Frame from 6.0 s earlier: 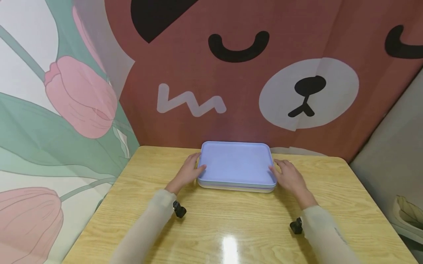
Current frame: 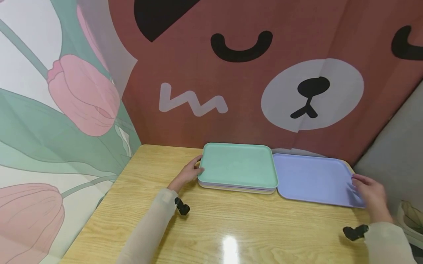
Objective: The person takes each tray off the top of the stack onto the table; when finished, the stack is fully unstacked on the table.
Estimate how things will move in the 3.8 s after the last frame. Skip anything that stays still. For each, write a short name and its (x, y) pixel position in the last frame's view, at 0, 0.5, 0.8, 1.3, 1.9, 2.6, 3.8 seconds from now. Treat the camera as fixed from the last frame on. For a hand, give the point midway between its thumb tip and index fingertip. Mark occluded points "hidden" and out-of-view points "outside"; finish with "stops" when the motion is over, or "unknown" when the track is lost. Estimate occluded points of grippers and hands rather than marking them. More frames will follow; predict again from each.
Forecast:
mint green plastic tray: (238, 165) (238, 165) (238, 165) (238, 165) (238, 165) (238, 165) (248, 167)

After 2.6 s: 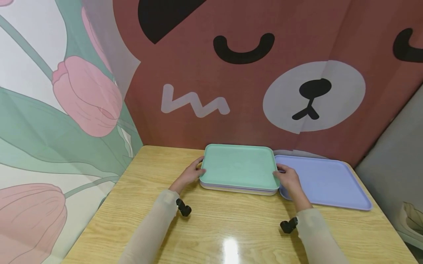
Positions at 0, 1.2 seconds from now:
mint green plastic tray: (240, 166) (250, 168)
right hand: (278, 168) (289, 167)

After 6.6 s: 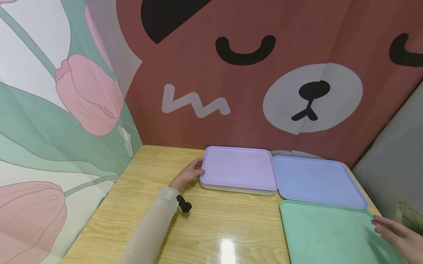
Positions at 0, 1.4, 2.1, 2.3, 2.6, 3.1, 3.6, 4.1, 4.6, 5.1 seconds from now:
lavender plastic tray: (239, 168) (239, 168) (239, 168) (239, 168) (239, 168) (239, 168) (239, 166) (241, 167) (244, 173) (246, 182)

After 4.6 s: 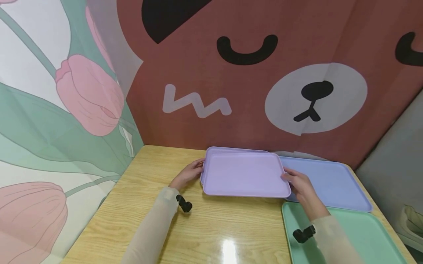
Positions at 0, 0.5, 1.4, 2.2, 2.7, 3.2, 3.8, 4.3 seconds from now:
lavender plastic tray: (245, 174) (247, 183) (252, 203) (248, 224) (241, 226) stops
right hand: (284, 172) (287, 179) (295, 199) (295, 217) (288, 224) (285, 226) (285, 227) (287, 219)

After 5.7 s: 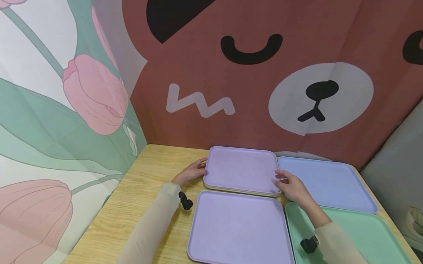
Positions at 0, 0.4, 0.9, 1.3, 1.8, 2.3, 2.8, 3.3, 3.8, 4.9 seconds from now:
pinkish purple plastic tray: (243, 169) (243, 169) (243, 169) (243, 169) (243, 169) (241, 167) (231, 166) (214, 164) (204, 163) (184, 161)
left hand: (210, 165) (210, 165) (210, 166) (210, 166) (209, 166) (208, 162) (198, 161) (182, 160) (172, 159) (152, 158)

